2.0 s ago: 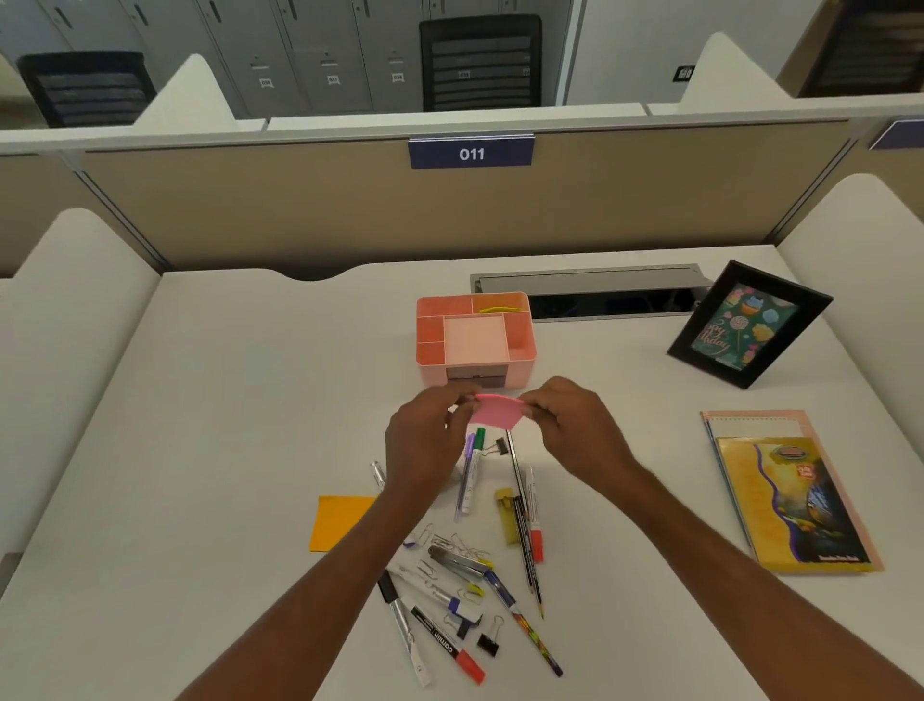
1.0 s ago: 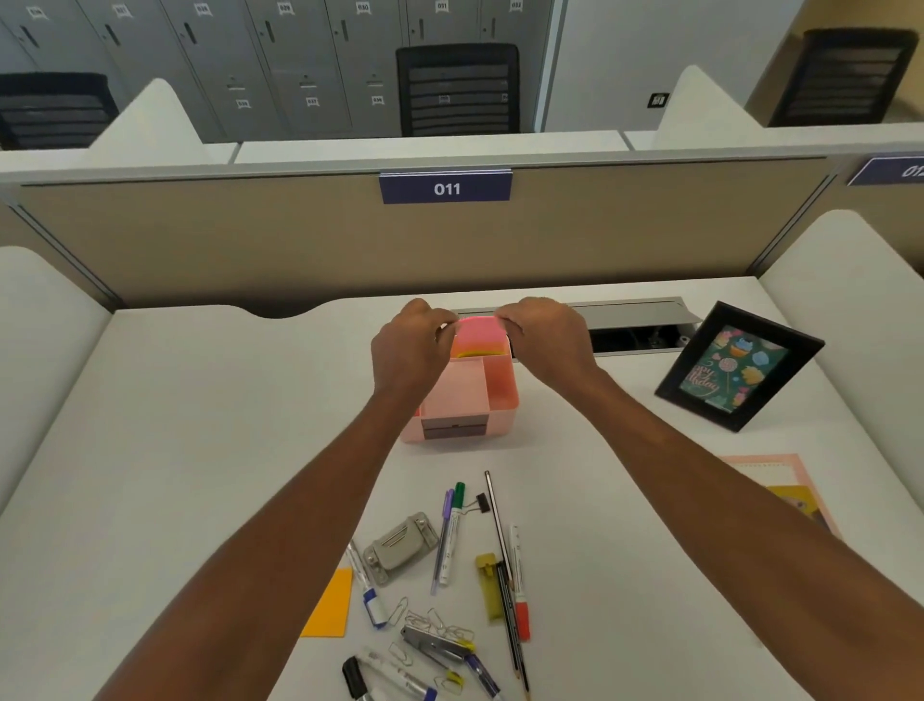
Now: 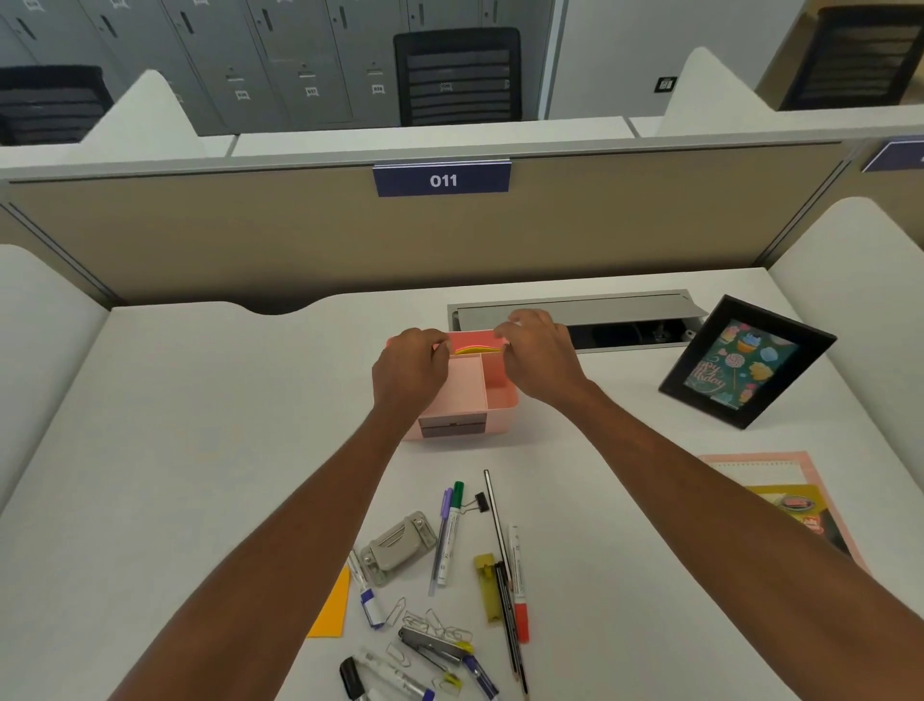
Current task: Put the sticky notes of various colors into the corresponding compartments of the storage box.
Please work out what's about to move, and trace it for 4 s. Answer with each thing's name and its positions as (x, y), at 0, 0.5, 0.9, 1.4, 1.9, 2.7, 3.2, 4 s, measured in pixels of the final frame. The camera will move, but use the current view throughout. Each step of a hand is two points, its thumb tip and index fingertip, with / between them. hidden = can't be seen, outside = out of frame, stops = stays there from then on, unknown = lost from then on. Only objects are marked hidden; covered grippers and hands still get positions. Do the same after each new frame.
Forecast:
orange sticky notes: (332, 608) (332, 608) (332, 608) (312, 608) (304, 609) (344, 513) (417, 398) (472, 330)
left hand: (442, 338)/(442, 337) (394, 426)/(399, 415) (316, 504)/(330, 488) (338, 642)/(313, 558) (302, 598)/(299, 582) (329, 485)/(328, 476) (388, 390)/(384, 373) (446, 323)/(448, 316)
right hand: (512, 347)/(499, 333) (431, 423)/(421, 409) (351, 519)/(344, 494) (334, 604)/(326, 559) (326, 604)/(321, 556) (365, 485)/(364, 475) (446, 376)/(442, 366) (502, 321)/(497, 318)

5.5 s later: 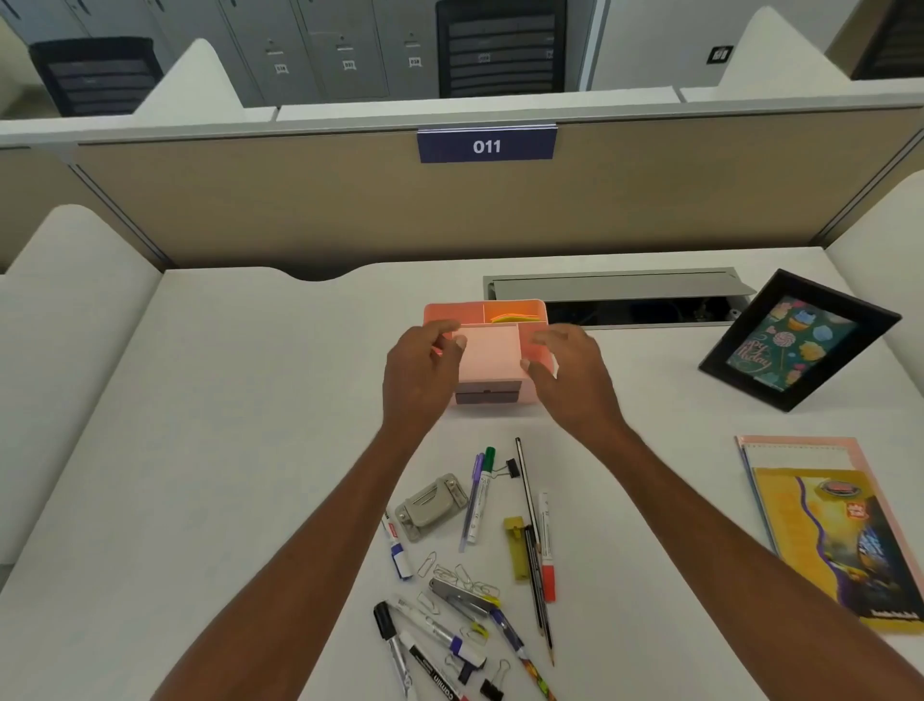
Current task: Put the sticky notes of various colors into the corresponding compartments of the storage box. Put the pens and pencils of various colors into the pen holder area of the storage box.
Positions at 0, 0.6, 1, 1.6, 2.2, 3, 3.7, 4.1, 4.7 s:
white marker with red cap: (546, 546) (546, 546) (546, 546) (551, 536) (556, 463) (431, 323) (441, 335) (442, 339) (434, 340)
white marker with green cap: (481, 494) (481, 494) (481, 494) (481, 494) (481, 494) hidden hidden (470, 407) (420, 399)
left hand: (456, 337)/(451, 325) (454, 501)/(451, 473) (466, 569)/(465, 536) (479, 564)/(481, 533) (445, 542)/(445, 522) (493, 452)/(482, 448) (488, 447)/(485, 448) (477, 406)/(476, 410) (414, 369)/(415, 357)
right hand: (528, 360)/(535, 338) (525, 496)/(527, 467) (544, 556)/(555, 520) (555, 569)/(566, 543) (567, 453)/(571, 439) (439, 294)/(436, 283) (444, 312)/(442, 301) (447, 318)/(446, 307) (451, 306)/(450, 288)

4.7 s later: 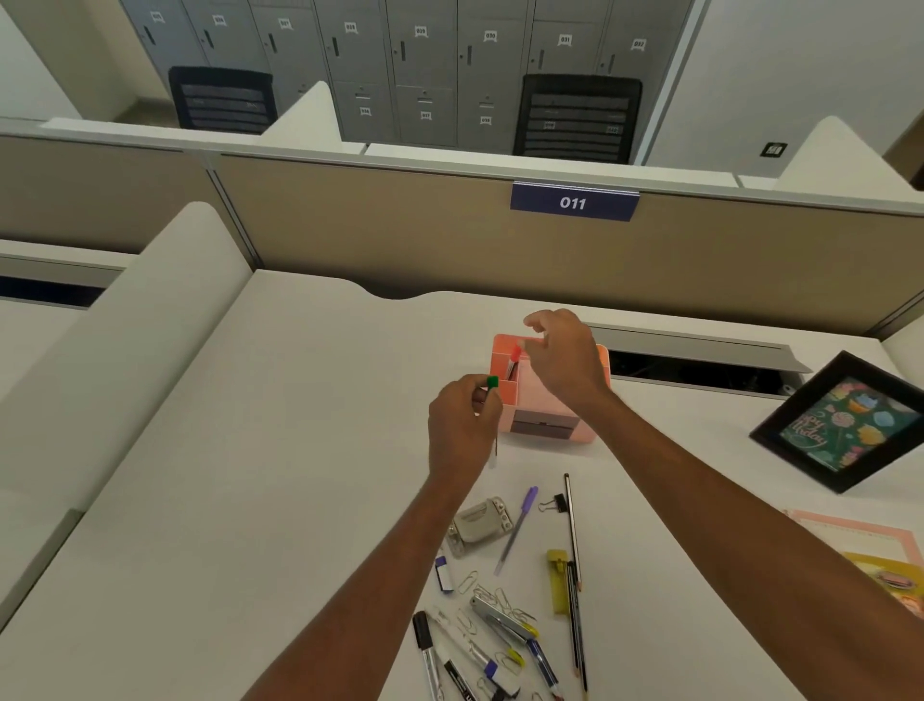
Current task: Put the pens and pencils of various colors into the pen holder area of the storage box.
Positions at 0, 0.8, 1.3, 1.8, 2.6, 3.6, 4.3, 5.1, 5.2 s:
white marker with green cap: (494, 416) (499, 362) (499, 353) (494, 366) (490, 357) stops
white marker with blue cap: (443, 572) (443, 572) (443, 572) (436, 545) (448, 486) (486, 375) (511, 360) stops
white marker with blue cap: (482, 659) (482, 659) (482, 659) (482, 659) (482, 659) (482, 659) (477, 651) (480, 641) (481, 631)
left hand: (493, 388)/(492, 378) (444, 416)/(439, 408) (439, 497)/(416, 498) (439, 495)/(423, 501) (430, 458)/(431, 471) (450, 491)/(439, 486) (454, 636)/(460, 596) (443, 621)/(453, 600) (437, 612)/(454, 593)
right hand: (529, 337)/(530, 321) (509, 327)/(507, 324) (504, 321)/(504, 321) (498, 343)/(496, 341) (466, 413)/(467, 399) (513, 359)/(507, 353) (520, 349)/(512, 352) (515, 354)/(506, 340) (517, 355)/(509, 339)

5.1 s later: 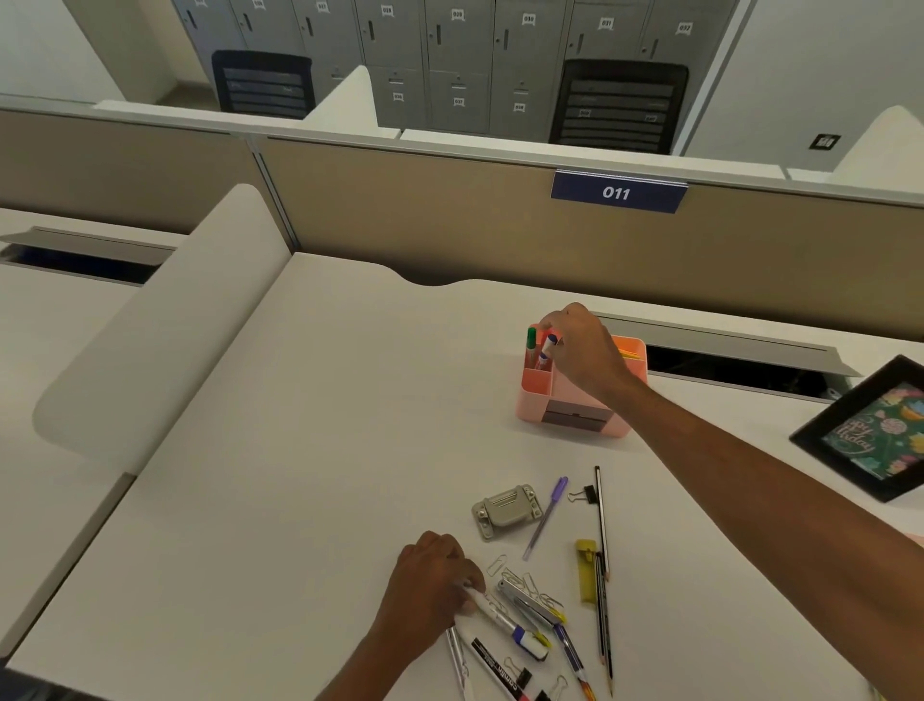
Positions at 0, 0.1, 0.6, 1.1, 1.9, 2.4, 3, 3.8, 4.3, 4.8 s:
white marker with blue cap: (505, 623) (507, 613) (507, 542) (507, 437) (552, 332) (538, 348) (532, 352) stops
black-and-white marker with red cap: (498, 671) (498, 671) (498, 671) (498, 671) (498, 671) (498, 671) (498, 671) (520, 677) (514, 596) (494, 485)
left hand: (472, 600)/(483, 581) (467, 592)/(484, 575) (473, 544)/(484, 529) (478, 462)/(483, 454) (488, 502)/(500, 494) (515, 558)/(523, 546) (512, 579)/(513, 563) (496, 665)/(507, 644) (487, 584)/(498, 579) (482, 481)/(485, 480)
right hand: (552, 344)/(544, 330) (554, 345)/(547, 328) (558, 355)/(551, 344) (514, 395)/(510, 401) (559, 321)/(556, 309) (546, 348)/(533, 344) (542, 347)/(536, 326) (560, 380)/(554, 362) (550, 402)/(548, 388) (512, 447)/(509, 443)

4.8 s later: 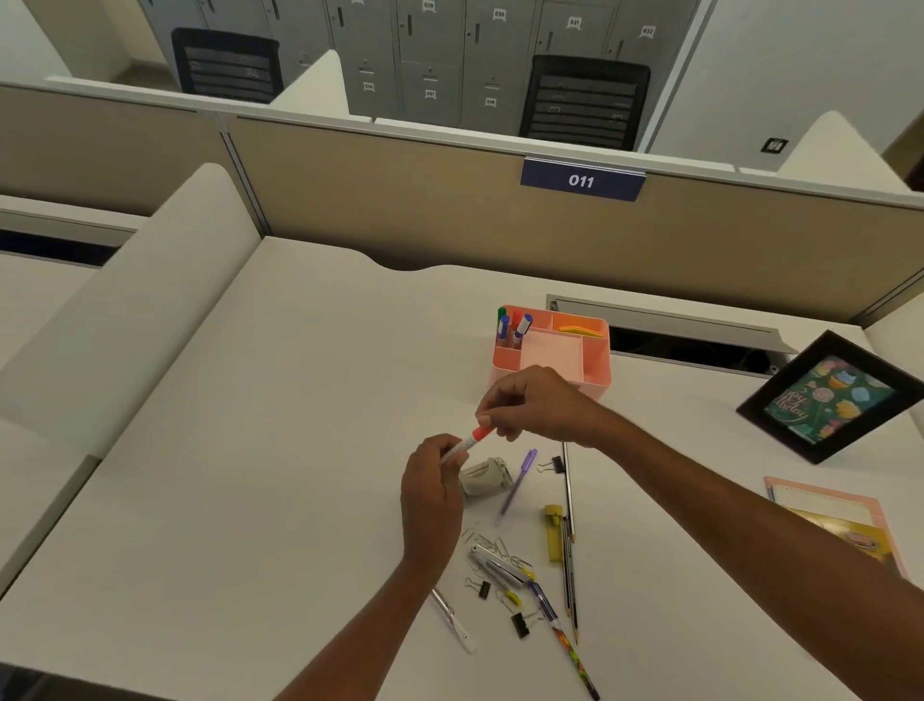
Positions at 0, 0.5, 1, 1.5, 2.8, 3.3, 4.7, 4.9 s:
black-and-white marker with red cap: (466, 442) (504, 358) (519, 330) (512, 330) stops
white marker with black cap: (449, 614) (449, 614) (449, 614) (430, 601) (469, 538) (487, 442) (517, 333) (518, 331)
left hand: (455, 449)/(458, 448) (443, 447)/(450, 431) (412, 501)/(402, 510) (429, 538)/(397, 575) (451, 480)/(459, 488) (474, 451)/(472, 448) (428, 520)/(431, 518) (430, 523)/(433, 522)
right hand: (484, 415)/(481, 413) (521, 343)/(519, 335) (537, 309)/(529, 309) (523, 317)/(512, 314) (463, 500)/(444, 470) (490, 424)/(482, 399) (531, 326)/(529, 321) (535, 331)/(530, 317)

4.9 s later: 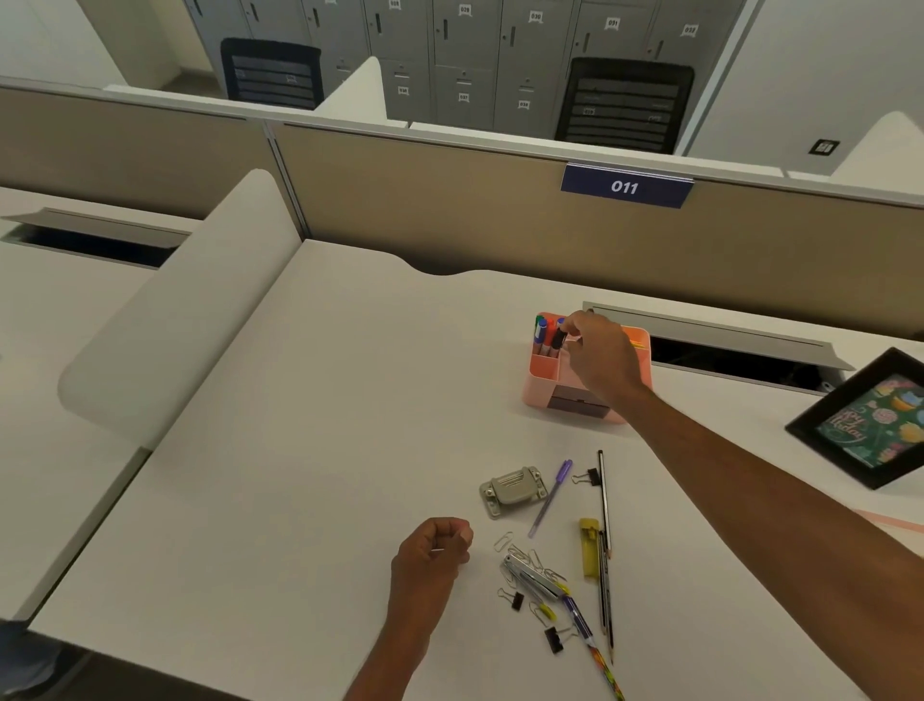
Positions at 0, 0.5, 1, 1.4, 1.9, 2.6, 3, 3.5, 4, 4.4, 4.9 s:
black and silver striped pencil: (603, 503) (603, 503) (624, 492) (642, 497) (665, 515) (614, 444) (590, 373) (571, 357) (552, 362) (544, 361) (538, 358)
black and silver striped pencil: (608, 597) (608, 597) (608, 597) (608, 597) (608, 597) (608, 597) (606, 588) (619, 583) (631, 582) (623, 519) (620, 470)
left hand: (465, 531)/(468, 530) (493, 544)/(493, 541) (524, 555)/(525, 552) (549, 562)/(550, 559) (592, 546)/(588, 530) (536, 453)/(532, 442) (528, 364)/(523, 352) (535, 330)/(530, 327) (537, 330)/(531, 333) (535, 334)/(528, 334) (530, 342)/(518, 335)
right hand: (574, 340)/(570, 326) (587, 402)/(585, 392) (607, 509)/(601, 508) (639, 526)/(629, 527) (605, 513)/(602, 514) (621, 581)/(624, 583) (608, 605)/(629, 626) (635, 617)/(646, 624) (661, 618)/(669, 630) (655, 578)/(658, 579) (670, 485)/(672, 481)

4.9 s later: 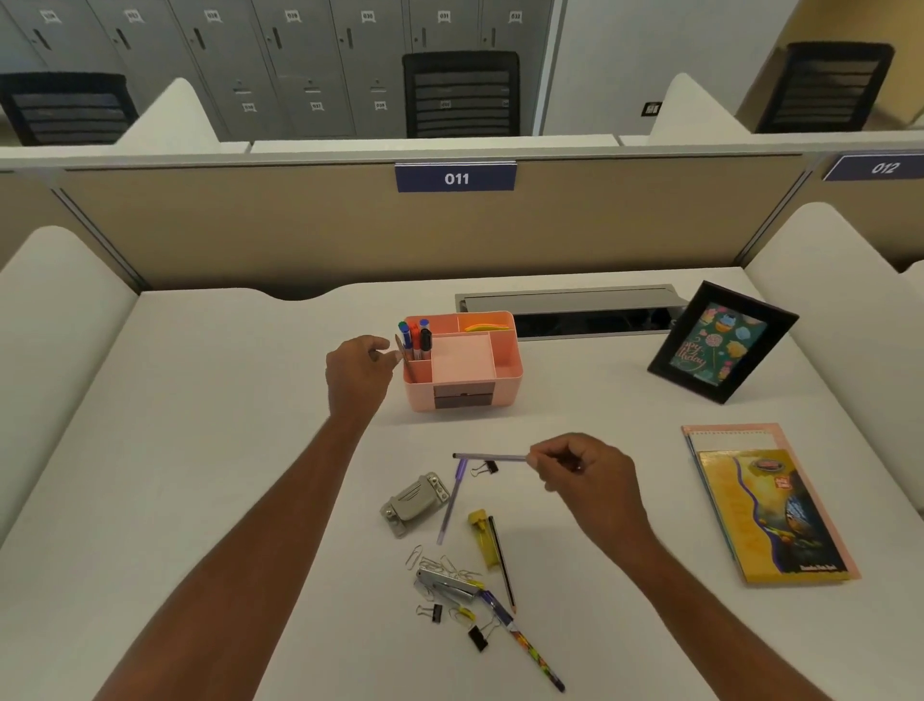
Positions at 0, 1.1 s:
black and silver striped pencil: (495, 457) (419, 359)
left hand: (394, 350)/(383, 346) (496, 572)/(521, 557)
right hand: (536, 460)/(535, 456) (429, 334)/(423, 339)

